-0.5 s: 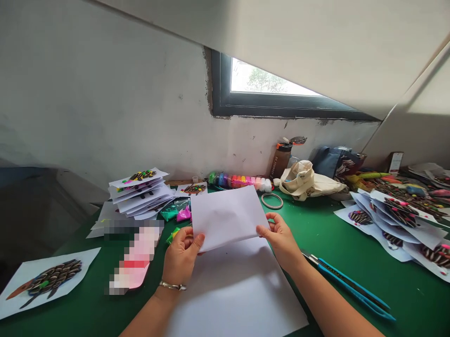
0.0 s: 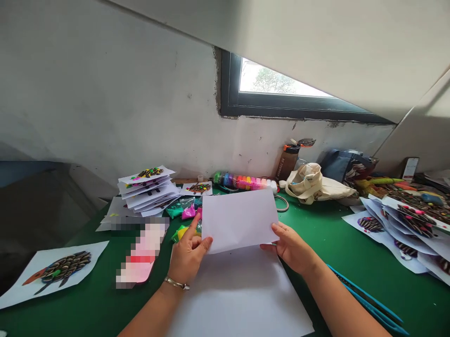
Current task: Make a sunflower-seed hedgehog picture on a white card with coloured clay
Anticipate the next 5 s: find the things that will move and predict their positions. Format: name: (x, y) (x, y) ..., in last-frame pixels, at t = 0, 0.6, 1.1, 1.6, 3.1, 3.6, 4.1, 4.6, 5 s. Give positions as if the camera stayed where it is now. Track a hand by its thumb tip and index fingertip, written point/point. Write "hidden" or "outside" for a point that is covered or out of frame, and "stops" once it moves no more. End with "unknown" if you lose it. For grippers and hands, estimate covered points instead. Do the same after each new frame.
folded white paper: (239, 220) (238, 227) (235, 234) (236, 238) (234, 235) stops
left hand: (211, 235)/(197, 215) (214, 238)/(214, 231) (216, 240)/(217, 241) (219, 243)/(220, 239) (213, 234)/(209, 250) (212, 233)/(208, 250) (212, 233)/(203, 253) (213, 232)/(206, 254) (208, 228)/(203, 250)
right hand: (271, 225)/(261, 220) (267, 234)/(257, 226) (265, 237)/(254, 232) (264, 239)/(253, 236) (260, 227)/(255, 235) (264, 227)/(254, 229) (266, 227)/(254, 228) (264, 225)/(257, 233) (270, 223)/(262, 232)

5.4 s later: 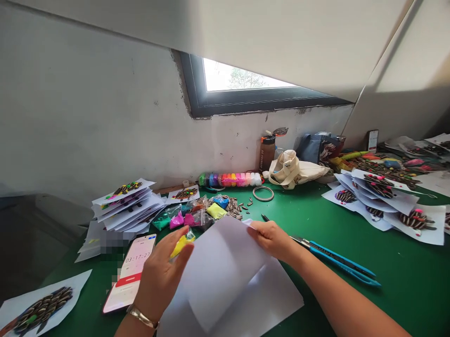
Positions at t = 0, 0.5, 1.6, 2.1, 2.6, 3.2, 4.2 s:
folded white paper: (224, 270) (221, 265) (212, 238) (209, 234) (209, 237) (218, 241) (226, 255)
left hand: (191, 246)/(189, 231) (201, 246)/(201, 251) (193, 237)/(192, 240) (190, 235)/(187, 240) (190, 238)/(190, 242) (196, 240)/(194, 242) (205, 246)/(204, 249)
right hand: (249, 230)/(257, 243) (255, 214)/(253, 223) (234, 243)/(244, 256) (233, 254)/(241, 265) (235, 267)/(230, 276) (238, 234)/(245, 244) (253, 218)/(256, 224)

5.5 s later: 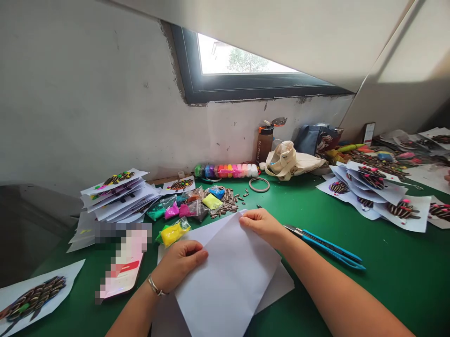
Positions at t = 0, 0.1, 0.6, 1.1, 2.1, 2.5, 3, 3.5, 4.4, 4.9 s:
folded white paper: (229, 271) (228, 268) (224, 253) (223, 253) (219, 256) (220, 256) (225, 263) (224, 258) (221, 260) (219, 264)
left hand: (207, 251)/(204, 261) (200, 245)/(199, 254) (228, 267)/(227, 245) (234, 271)/(236, 248) (201, 282)/(194, 256) (192, 265)/(180, 246) (220, 245)/(212, 226) (249, 277)/(240, 246) (245, 277)/(238, 246) (214, 296)/(214, 262)
right hand: (241, 219)/(248, 228) (243, 216)/(250, 225) (242, 217)/(248, 228) (240, 224)/(239, 224) (240, 225)/(242, 223) (240, 226)/(241, 226) (239, 227)/(241, 228) (240, 227)/(237, 215) (235, 272)/(230, 239) (235, 268)/(230, 239)

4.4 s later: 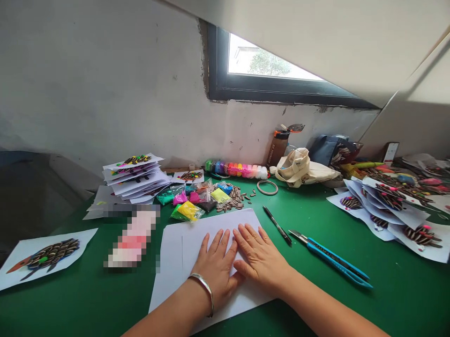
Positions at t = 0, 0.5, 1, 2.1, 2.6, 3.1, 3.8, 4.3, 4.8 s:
blue utility knife: (331, 258) (331, 258) (331, 258) (326, 252) (298, 265) (300, 268) (300, 270) (300, 272) (296, 284)
left hand: (244, 271)/(240, 241) (212, 283)/(215, 252) (190, 296)/(198, 266) unknown
right hand: (235, 264)/(233, 233) (236, 260)/(233, 233) (236, 260)/(234, 232) (323, 255)/(320, 242) (297, 268)/(287, 251) (300, 273)/(291, 255) (302, 277)/(291, 259) (300, 278)/(290, 260) (299, 288)/(283, 270)

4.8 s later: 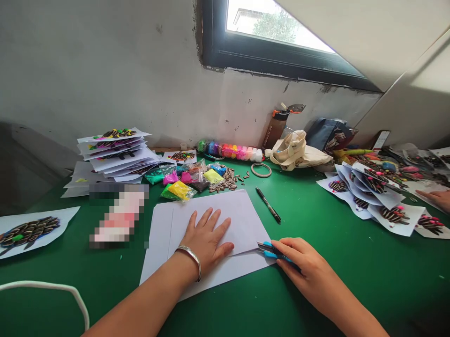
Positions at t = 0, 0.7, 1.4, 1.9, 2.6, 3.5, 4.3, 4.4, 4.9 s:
blue utility knife: (280, 256) (284, 247) (285, 250) (282, 258) (288, 250) (285, 257) (274, 262) (273, 261) (272, 267)
right hand: (282, 259)/(269, 245) (287, 252)/(279, 238) (287, 254)/(277, 240) (286, 261)/(273, 246) (290, 255)/(282, 240) (285, 259)/(273, 246) (277, 264)/(265, 248) (276, 265)/(263, 249) (274, 271)/(262, 254)

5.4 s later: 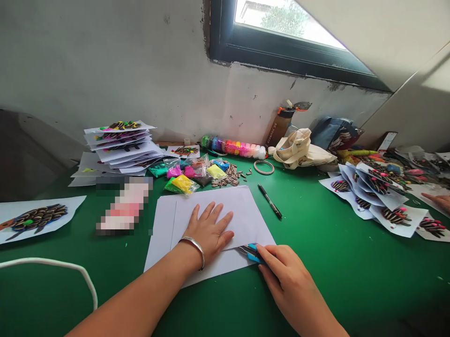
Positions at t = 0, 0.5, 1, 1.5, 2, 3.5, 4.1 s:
blue utility knife: (262, 260) (247, 261) (242, 264) (228, 269) (214, 269) (203, 269) (203, 271)
right hand: (265, 265)/(255, 247) (253, 268)/(243, 250) (247, 271)/(235, 254) (233, 272)/(222, 256) (225, 276)/(213, 258) (217, 278)/(200, 257) (218, 285)/(202, 263)

